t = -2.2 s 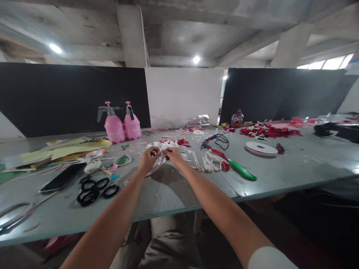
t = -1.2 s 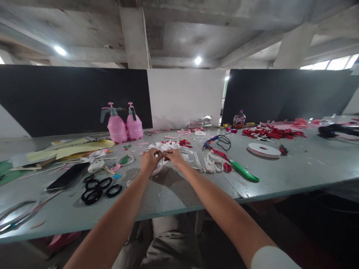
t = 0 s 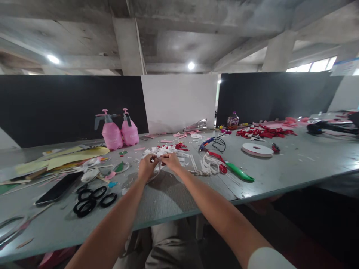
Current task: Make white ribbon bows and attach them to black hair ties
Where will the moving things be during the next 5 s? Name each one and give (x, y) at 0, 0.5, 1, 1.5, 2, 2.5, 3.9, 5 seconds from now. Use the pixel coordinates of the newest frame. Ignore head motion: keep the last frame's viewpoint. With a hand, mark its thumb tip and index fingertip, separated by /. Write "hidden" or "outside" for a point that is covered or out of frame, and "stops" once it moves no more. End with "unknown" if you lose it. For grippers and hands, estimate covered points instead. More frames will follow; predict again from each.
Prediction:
right hand: (158, 158)/(159, 160) (160, 157)/(162, 160) (159, 160)/(159, 163) (160, 162)/(159, 162) (161, 164)/(160, 163) (160, 165)/(160, 163) (162, 159)/(160, 152) (161, 163)/(159, 158)

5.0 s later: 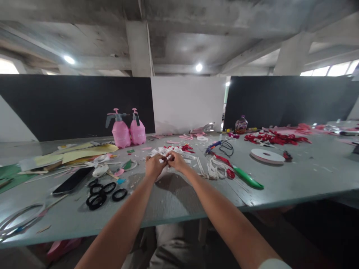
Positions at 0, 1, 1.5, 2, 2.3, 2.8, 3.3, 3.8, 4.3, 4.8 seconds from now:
right hand: (169, 164)/(167, 159) (169, 157)/(172, 162) (168, 158)/(170, 163) (172, 155)/(173, 159) (172, 157)/(170, 157) (170, 162)/(169, 162) stops

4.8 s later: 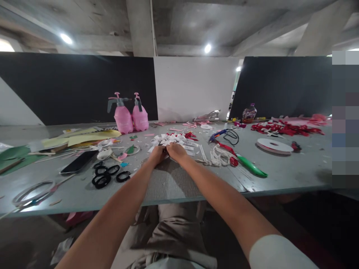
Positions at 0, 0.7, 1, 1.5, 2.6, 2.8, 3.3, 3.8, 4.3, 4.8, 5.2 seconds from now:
left hand: (166, 152)/(168, 153) (167, 144)/(167, 145) (167, 142)/(166, 143) (168, 144)/(167, 143) (167, 148)/(167, 148) (167, 148)/(167, 147) (167, 147)/(167, 147) (166, 148)/(167, 147) (166, 147)/(166, 147) (165, 146)/(164, 146) (166, 142)/(167, 144)
right hand: (170, 149)/(169, 149) (170, 141)/(171, 146) (170, 142)/(171, 146) (170, 141)/(171, 144) (169, 147)/(170, 152) (168, 146)/(171, 152) (169, 147)/(171, 151) (168, 147)/(170, 152) (170, 148)/(170, 152) (168, 146)/(170, 151) (172, 143)/(173, 148)

